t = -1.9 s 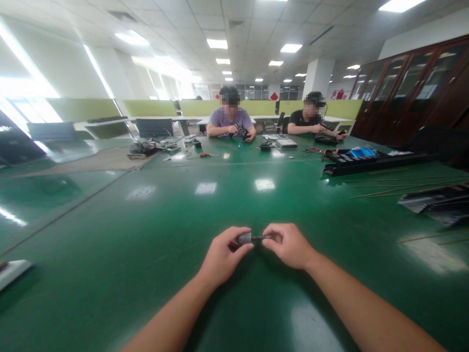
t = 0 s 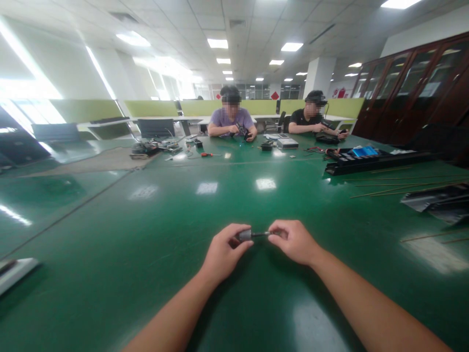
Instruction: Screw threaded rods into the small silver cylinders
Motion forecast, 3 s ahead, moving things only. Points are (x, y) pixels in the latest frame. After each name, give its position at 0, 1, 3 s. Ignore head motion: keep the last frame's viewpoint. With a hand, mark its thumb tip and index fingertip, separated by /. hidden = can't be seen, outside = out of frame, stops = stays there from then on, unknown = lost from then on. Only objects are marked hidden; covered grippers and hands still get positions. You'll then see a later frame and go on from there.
left hand: (250, 241)/(251, 230) (249, 242)/(249, 230) (198, 284)/(195, 254)
right hand: (270, 238)/(269, 238) (271, 238)/(269, 238) (235, 251)/(231, 270)

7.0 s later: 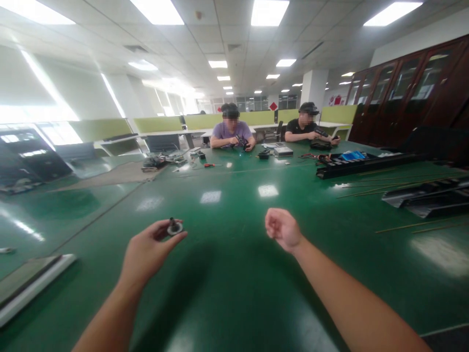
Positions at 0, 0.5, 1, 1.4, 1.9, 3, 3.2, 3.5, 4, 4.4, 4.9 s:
small silver cylinder with dark threaded rod: (174, 228) (236, 239) (241, 244) stops
left hand: (186, 233)/(180, 225) (240, 245)/(240, 235) (245, 250)/(246, 240) (246, 250)/(247, 240) (247, 252)/(248, 241) (248, 251)/(248, 240) stops
right hand: (269, 211)/(270, 224) (251, 254)/(249, 232) (253, 256)/(247, 243) (254, 252)/(248, 243) (255, 250)/(249, 244) (251, 247)/(249, 248) stops

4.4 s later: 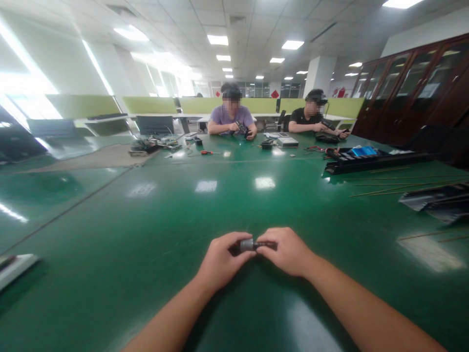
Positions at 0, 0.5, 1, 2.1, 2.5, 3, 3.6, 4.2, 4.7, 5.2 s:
left hand: (253, 252)/(252, 239) (253, 251)/(252, 238) (252, 251)/(251, 238) (250, 250)/(250, 236) (250, 249)/(249, 235) (249, 249)/(248, 235) (248, 248)/(248, 234) stops

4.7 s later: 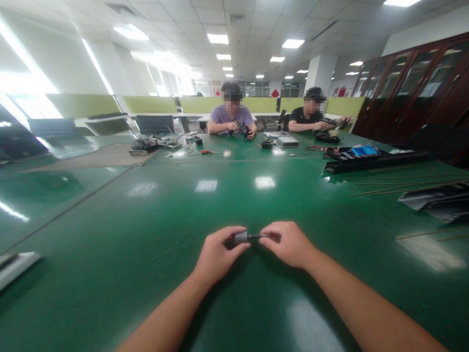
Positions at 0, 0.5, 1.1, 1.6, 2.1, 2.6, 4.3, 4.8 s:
small silver cylinder with dark threaded rod: (241, 237) (241, 236) (240, 236) (240, 235) (239, 236) (239, 235) (122, 268) (46, 328)
left hand: (247, 244)/(247, 231) (246, 244)/(246, 231) (245, 243)/(245, 230) (245, 243)/(245, 230) (245, 242)/(245, 229) (245, 242)/(245, 229) (152, 260)/(140, 247) unknown
right hand: (262, 240)/(260, 240) (263, 239)/(261, 239) (264, 238)/(261, 238) (265, 238)/(263, 237) (266, 237)/(263, 236) (266, 237)/(263, 237) (269, 229)/(266, 228) (268, 230)/(265, 228)

